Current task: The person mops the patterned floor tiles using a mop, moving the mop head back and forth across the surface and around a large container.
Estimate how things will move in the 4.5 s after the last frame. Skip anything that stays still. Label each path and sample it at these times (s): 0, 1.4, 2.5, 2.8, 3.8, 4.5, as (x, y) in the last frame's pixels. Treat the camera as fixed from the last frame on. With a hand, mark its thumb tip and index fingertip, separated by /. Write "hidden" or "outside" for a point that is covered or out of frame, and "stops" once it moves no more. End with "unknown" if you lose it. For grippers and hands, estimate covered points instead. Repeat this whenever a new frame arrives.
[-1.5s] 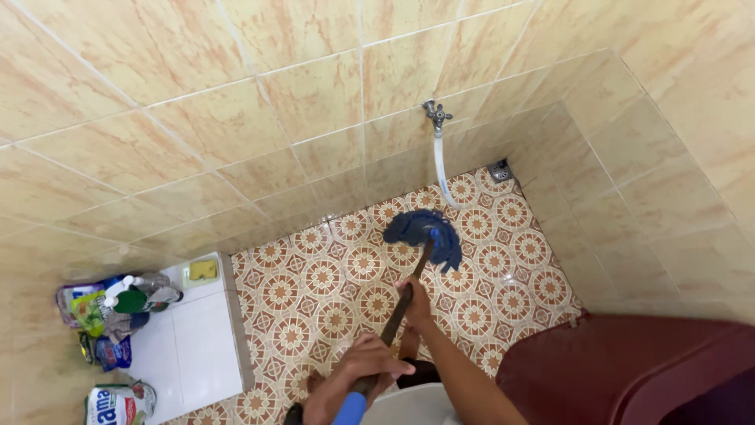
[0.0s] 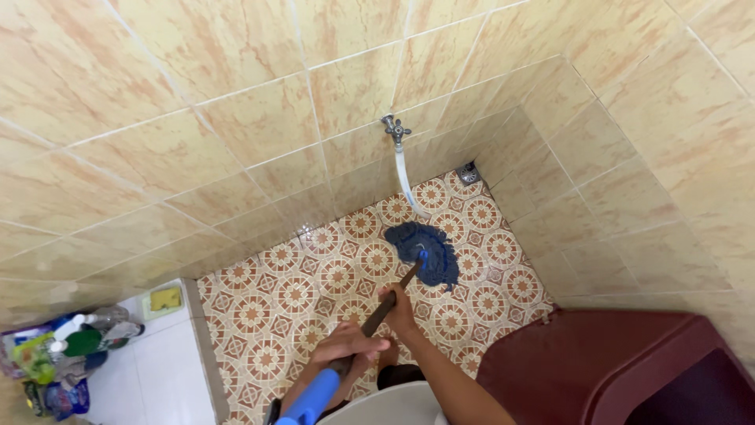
mop with blue head and dark handle: (403, 282) (361, 307) (463, 263) (442, 277) (431, 299) (476, 284)
left hand: (371, 352)/(383, 348) (299, 386)/(306, 371) (453, 340)/(464, 334) (411, 368)/(417, 364) (378, 371)/(385, 368) (444, 366)/(454, 366)
right hand: (380, 295)/(383, 292) (336, 320)/(345, 322) (447, 281)/(449, 262) (421, 296)/(424, 280) (407, 309)/(406, 302) (451, 302)/(451, 282)

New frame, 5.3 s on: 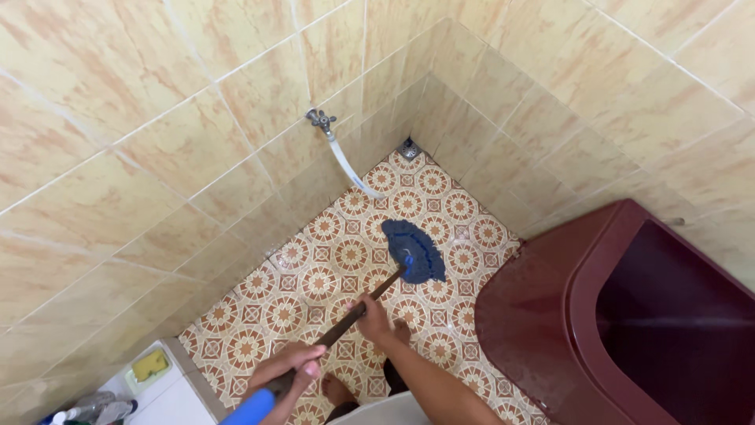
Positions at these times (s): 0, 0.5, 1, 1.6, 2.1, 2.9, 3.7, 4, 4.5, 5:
mop with blue head and dark handle: (377, 292) (448, 235) (446, 242) (436, 282) (482, 252) (456, 287) (473, 279) (487, 242) (491, 235) (451, 284)
left hand: (311, 374)/(318, 357) (434, 299)/(440, 294) (420, 311)/(427, 303) (397, 338)/(408, 329) (465, 310)/(470, 310) (427, 363)/(441, 359) (458, 317)/(476, 312) (471, 290)/(481, 289) (475, 288)/(486, 285) (408, 323)/(421, 321)
right hand: (348, 311)/(353, 309) (422, 256)/(427, 251) (415, 260)/(422, 259) (398, 295)/(404, 294) (454, 268)/(455, 264) (418, 311)/(425, 304) (427, 295)/(440, 285) (454, 257)/(458, 258) (460, 253)/(466, 245) (418, 292)/(425, 291)

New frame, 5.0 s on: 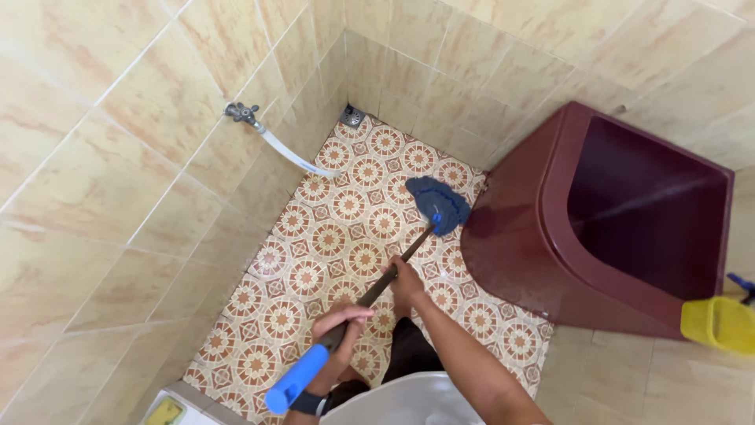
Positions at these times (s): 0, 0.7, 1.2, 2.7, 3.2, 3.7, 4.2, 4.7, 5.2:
mop with blue head and dark handle: (406, 255) (396, 349) (411, 392) (459, 424) (490, 401) outside outside outside (457, 414)
left hand: (360, 318)/(371, 312) outside outside outside outside outside outside outside outside
right hand: (383, 269)/(390, 266) (369, 353)/(373, 348) (374, 383)/(383, 383) (415, 396)/(421, 399) (450, 387)/(457, 386) (463, 400)/(466, 395) (526, 417)/(528, 416) (496, 412)/(502, 418) (419, 402)/(425, 403)

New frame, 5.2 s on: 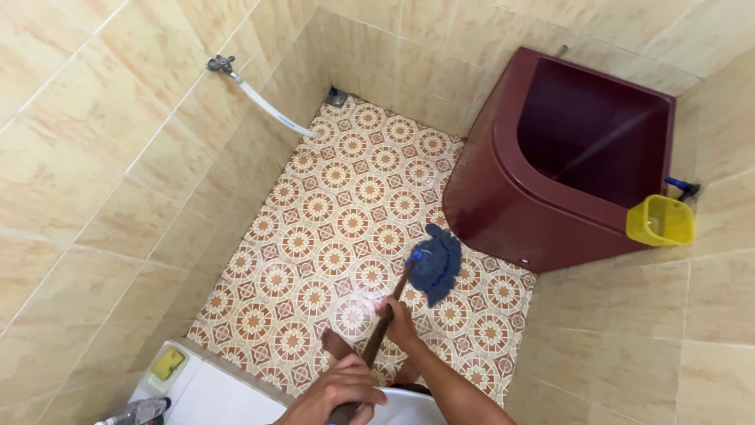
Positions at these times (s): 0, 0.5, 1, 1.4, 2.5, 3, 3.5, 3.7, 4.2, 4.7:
mop with blue head and dark handle: (398, 292) (332, 305) (356, 266) (328, 274) (324, 208) (358, 124) (350, 140) (320, 172) (285, 204) (308, 140)
left hand: (369, 406)/(379, 403) (295, 418)/(301, 417) (311, 364)/(312, 354) (276, 381)/(281, 380) (280, 270)/(281, 261) (338, 163)/(338, 155) (330, 186)/(332, 173) (294, 225)/(294, 213) (250, 252)/(251, 244) (291, 169)/(289, 158)
right hand: (377, 306)/(382, 306) (320, 328)/(328, 330) (352, 279)/(355, 281) (322, 300)/(326, 299) (320, 241)/(325, 233) (358, 161)/(358, 138) (352, 176)/(354, 161) (333, 209)/(328, 198) (303, 244)/(303, 236) (322, 182)/(317, 173)

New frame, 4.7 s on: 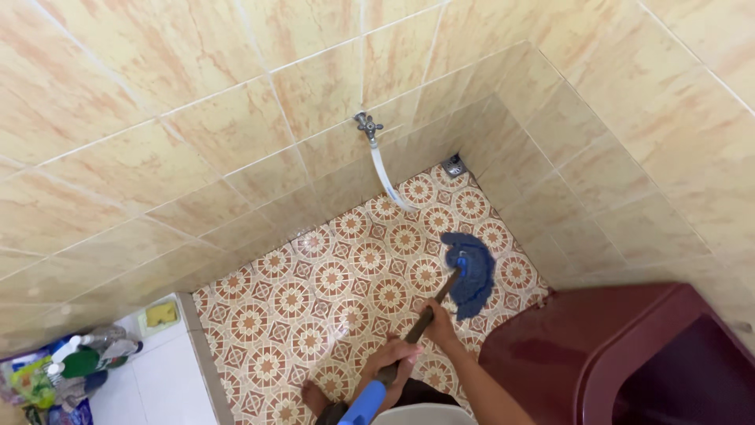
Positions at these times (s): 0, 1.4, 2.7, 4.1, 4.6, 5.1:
mop with blue head and dark handle: (440, 296) (375, 330) (424, 281) (409, 246) (397, 273) (331, 340)
left hand: (416, 355)/(422, 347) (346, 424)/(350, 423) (406, 363)/(405, 364) (399, 312)/(397, 310) (390, 364)/(390, 366) outside
right hand: (417, 317)/(420, 309) (358, 354)/(368, 345) (405, 291)/(410, 280) (403, 276)/(399, 245) (391, 294)/(390, 269) (329, 358)/(331, 349)

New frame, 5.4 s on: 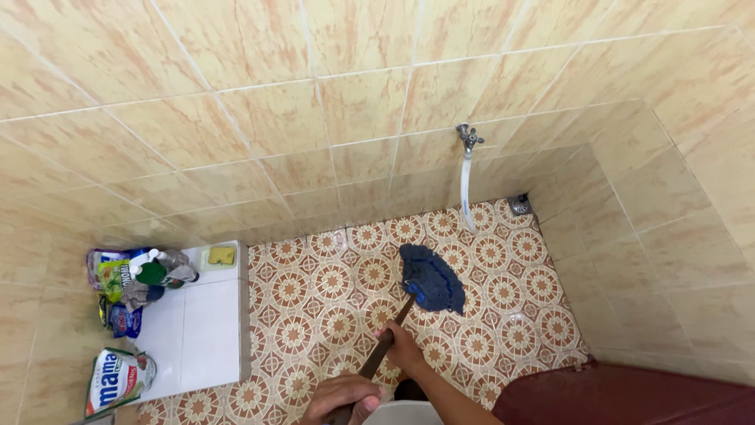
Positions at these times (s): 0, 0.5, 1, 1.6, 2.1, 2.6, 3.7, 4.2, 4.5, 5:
mop with blue head and dark handle: (400, 318) (436, 285) (432, 296) (300, 363) (311, 354) (371, 310) (200, 383) (243, 341) (226, 349) (164, 384)
left hand: (379, 396)/(379, 390) (429, 365)/(427, 360) (420, 390)/(415, 380) outside outside (340, 415)/(343, 416) outside outside outside outside
right hand: (379, 340)/(379, 334) (416, 302)/(424, 289) (414, 311)/(423, 286) (295, 377)/(300, 374) (310, 363)/(309, 360) (374, 328)/(375, 299) (180, 412)/(192, 409) (256, 354)/(260, 338) (246, 377)/(252, 334) (162, 409)/(168, 402)

